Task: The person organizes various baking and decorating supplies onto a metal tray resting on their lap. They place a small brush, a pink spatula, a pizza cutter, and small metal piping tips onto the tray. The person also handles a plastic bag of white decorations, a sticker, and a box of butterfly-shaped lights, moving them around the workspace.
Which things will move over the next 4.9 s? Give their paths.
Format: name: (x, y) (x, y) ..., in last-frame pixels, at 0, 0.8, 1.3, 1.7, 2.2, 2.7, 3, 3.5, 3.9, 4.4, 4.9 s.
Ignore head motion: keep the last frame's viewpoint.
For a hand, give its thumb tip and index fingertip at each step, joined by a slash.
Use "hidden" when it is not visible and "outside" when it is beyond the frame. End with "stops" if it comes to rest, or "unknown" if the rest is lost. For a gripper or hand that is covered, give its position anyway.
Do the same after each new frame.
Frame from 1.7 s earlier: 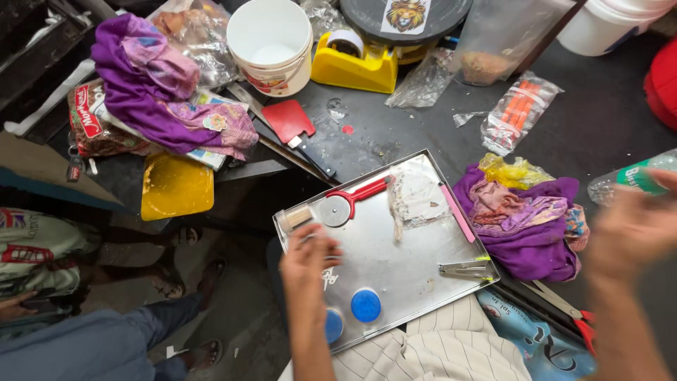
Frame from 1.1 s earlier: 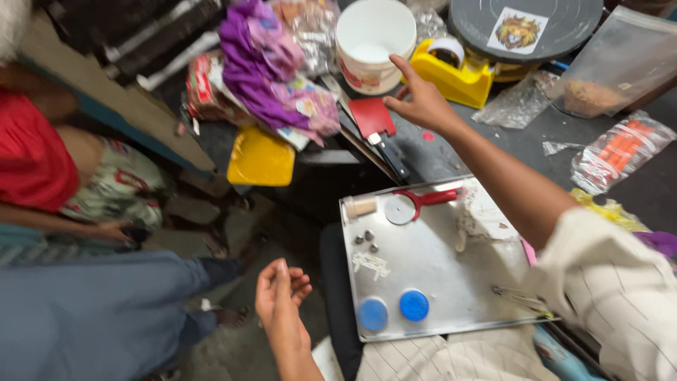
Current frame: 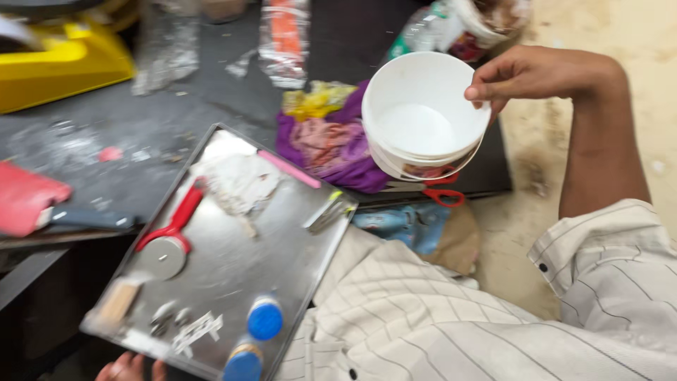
white plastic bucket: (425, 116) (467, 102) stops
left hand: (122, 347)/(117, 349) outside outside outside outside outside outside outside outside outside outside
right hand: (473, 92)/(477, 104) (465, 38)/(482, 35) (369, 149)/(396, 141) (348, 153)/(365, 143) (331, 176)/(328, 154) (327, 169)/(325, 160) (325, 164)/(323, 158) (326, 156)/(326, 155) (313, 154)/(313, 150) stops

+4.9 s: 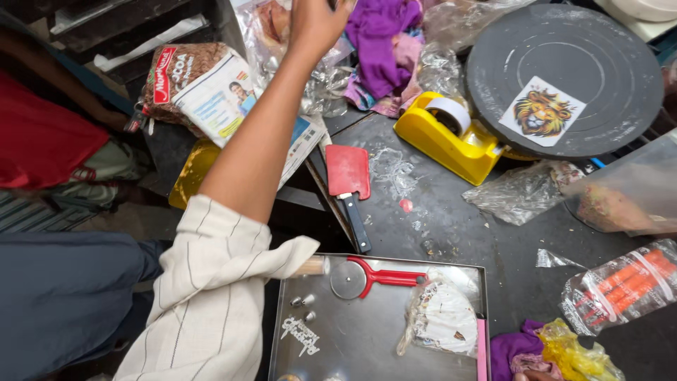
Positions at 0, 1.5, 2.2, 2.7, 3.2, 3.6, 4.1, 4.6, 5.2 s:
small cartoon family sticker: hidden (267, 333) (291, 345) (363, 373) outside (562, 376) (547, 371) (541, 363) (537, 362)
folded newspaper: (241, 114) (241, 114) (241, 114) (241, 114) (241, 114) (241, 114) (260, 148) (242, 152) (214, 189)
left hand: (354, 1)/outside (265, 322)/(275, 290) (290, 336)/(300, 307) (352, 370)/(362, 344) (345, 354)/(349, 331) (269, 249)/(265, 234) (273, 193)/(259, 191) (226, 181)/(230, 183) (177, 230)/(185, 226)
right hand: (515, 354)/(523, 356) (473, 377)/outside (478, 366)/(489, 370) (371, 367)/(376, 342) (568, 376)/(576, 362) (577, 373)/(583, 374) (558, 364)/(562, 356) (551, 358)/(555, 351) (548, 357)/(550, 351)

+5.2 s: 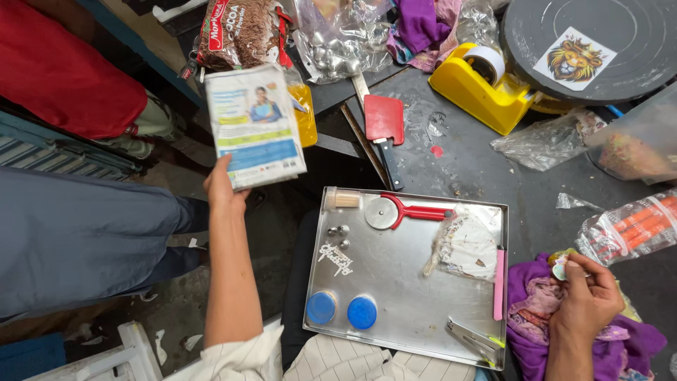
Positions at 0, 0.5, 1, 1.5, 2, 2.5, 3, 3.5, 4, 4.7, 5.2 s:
small cartoon family sticker: (562, 267) (560, 267) (564, 259) (558, 253) (558, 252) (565, 257) (564, 256) (551, 240) (494, 283) stops
folded newspaper: (255, 125) (231, 119) (230, 113) (245, 108) (245, 108) (245, 108) (245, 108) (245, 108) (245, 108) hidden hidden
clear bag of silver decorations: (338, 44) (338, 44) (338, 44) (338, 44) outside (455, 86) (476, 179) (425, 250) (418, 279) (394, 291) (365, 317)
left hand: (226, 156)/(231, 156) (228, 154)/(221, 161) (285, 107)/(283, 91) (340, 66)/(345, 32) (358, 38)/(356, 28) (431, 98)/(425, 91) (441, 194)/(443, 178) (382, 246)/(385, 241) (371, 282)/(373, 282) (180, 379)/outside outside
right hand: (571, 263)/(574, 258) (571, 263)/(573, 259) (572, 258)/(577, 254) (565, 254)/(570, 247) (564, 252)/(568, 247) (571, 254)/(575, 249) (569, 253)/(572, 245) (531, 242)/(543, 231) (451, 288)/(468, 259) (413, 282)/(414, 273) (366, 313)/(370, 307)

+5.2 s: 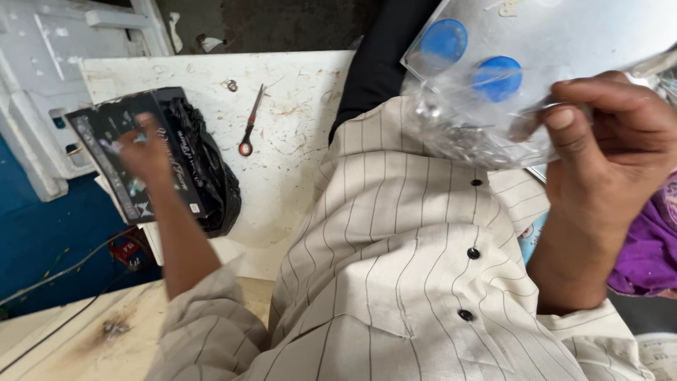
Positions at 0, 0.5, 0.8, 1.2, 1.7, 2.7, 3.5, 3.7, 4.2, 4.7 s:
clear bag of silver decorations: (481, 116) (467, 125) (415, 135) (366, 135) (260, 134) (251, 193) (403, 16) outside outside outside
dark butterfly wings box: (132, 157) (159, 152) (155, 159) (127, 158) (153, 173) (146, 177) outside outside outside outside
left hand: (149, 113)/(137, 134) (141, 134)/(93, 153) (137, 143)/(90, 171) (122, 149)/(77, 172) (148, 168)/(137, 176) (146, 180)/(132, 168) outside outside outside outside
right hand: (553, 113)/(561, 109) (526, 117)/(524, 102) (474, 122)/(470, 110) (430, 109)/(429, 96) (271, 85)/(260, 73) (235, 175)/(223, 165) (458, 25)/(463, 13) outside outside outside

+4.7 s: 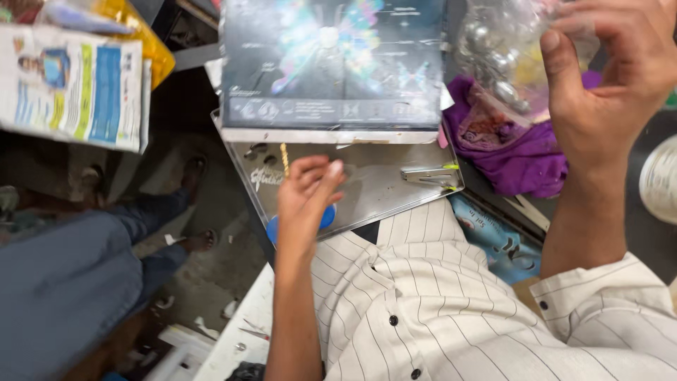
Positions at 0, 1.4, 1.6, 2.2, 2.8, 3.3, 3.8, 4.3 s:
clear bag of silver decorations: (506, 53) (436, 154) (454, 151) (482, 146) (483, 171) (436, 143) (361, 144) (344, 154)
left hand: (335, 168)/(323, 160) (409, 186)/(397, 159) (361, 183)/(346, 128) outside (331, 89)/(312, 40) (359, 267)/(365, 150) (286, 171)/(328, 163) (268, 173)/(316, 171)
right hand: (557, 54)/(561, 45) (446, 193)/(455, 153) (463, 174)/(467, 158) (501, 179)/(509, 177) (508, 167)/(507, 160) (571, 69)/(540, 85) (442, 160)/(429, 155) (440, 138)/(443, 128)

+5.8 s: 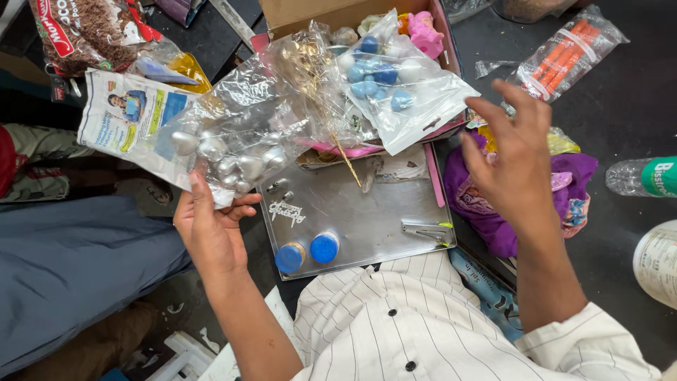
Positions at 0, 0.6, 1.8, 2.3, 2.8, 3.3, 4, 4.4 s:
clear bag of silver decorations: (235, 135) (265, 130) (391, 230) (384, 217) (386, 204) (391, 206) (391, 134) (368, 63)
left hand: (192, 178)/(218, 162) (224, 171)/(248, 155) (343, 191)/(350, 177) (366, 194)/(344, 182) (384, 199)/(353, 169) (388, 209)/(365, 165) (359, 120)/(338, 95) (402, 72)/(360, 31)
right hand: (465, 138)/(472, 105) (441, 137)/(444, 112) (423, 181)/(415, 169) (406, 183)/(425, 173) (401, 184)/(425, 180) (405, 191)/(423, 187) (538, 113)/(552, 110) (528, 122)/(537, 117)

